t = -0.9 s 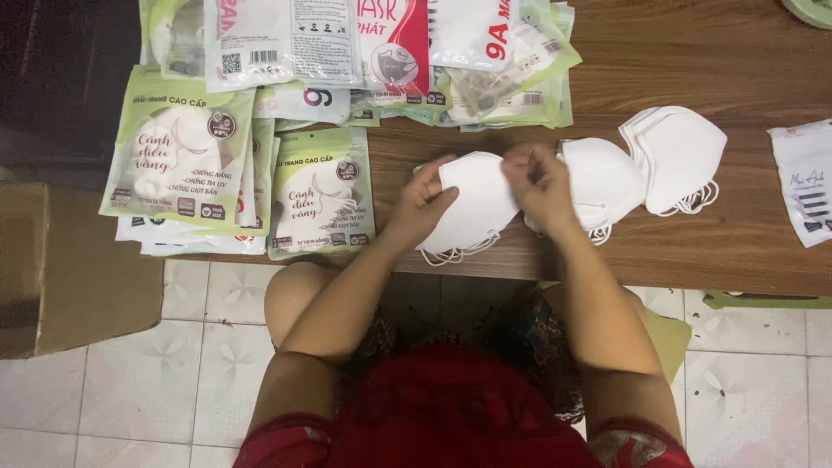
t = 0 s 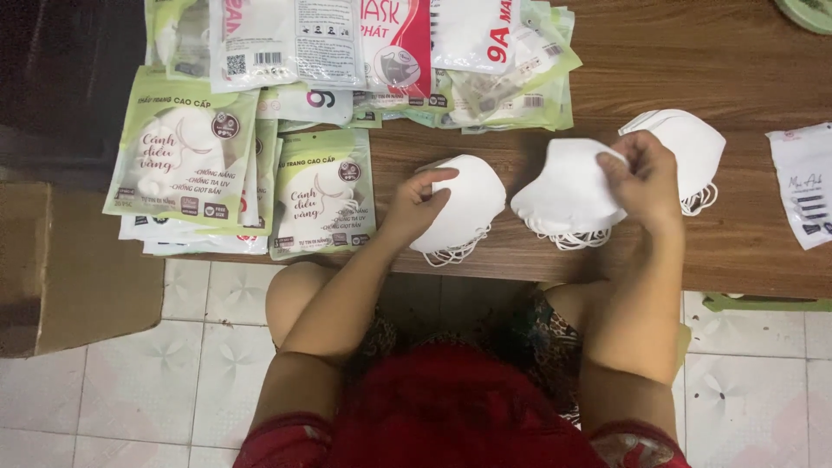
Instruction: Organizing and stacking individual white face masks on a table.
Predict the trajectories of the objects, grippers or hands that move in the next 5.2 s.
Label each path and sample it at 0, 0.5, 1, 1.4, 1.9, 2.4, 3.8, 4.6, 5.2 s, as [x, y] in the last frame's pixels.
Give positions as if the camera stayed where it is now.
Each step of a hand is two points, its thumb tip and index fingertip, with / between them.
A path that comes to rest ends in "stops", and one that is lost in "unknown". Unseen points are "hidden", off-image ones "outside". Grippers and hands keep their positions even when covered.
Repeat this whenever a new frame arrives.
white folded face mask: [569, 189] [473, 217] [468, 213] [465, 213] hidden hidden hidden hidden hidden
white folded face mask: hidden [590, 190] [590, 190] [584, 191] [501, 213] [473, 215] [470, 217] hidden hidden
white folded face mask: hidden hidden hidden hidden [607, 183] [607, 183] [569, 202] [472, 216] [468, 217]
white folded face mask: hidden hidden hidden hidden hidden hidden hidden [599, 188] [580, 196]
right hand: [603, 158]/[612, 151] [489, 188]/[491, 181] [593, 183]/[618, 149] [614, 163]/[625, 153] [518, 180]/[521, 172] [525, 172]/[528, 162] [568, 182]/[578, 165] [483, 195]/[489, 184] [589, 187]/[610, 162]

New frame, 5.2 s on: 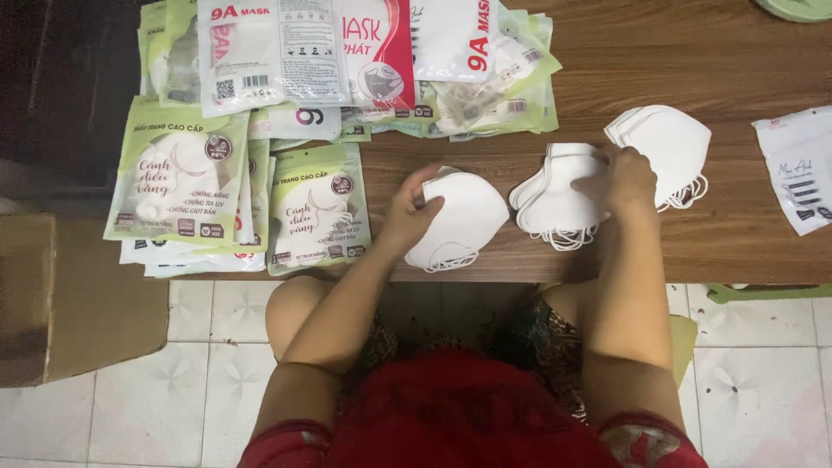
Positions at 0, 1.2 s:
stack of white face masks: [456, 220] [438, 219]
white folded face mask: [569, 194] [493, 222]
left hand: [442, 200]/[439, 172] [432, 178]/[444, 184]
right hand: [579, 185]/[597, 159] [504, 172]/[510, 163]

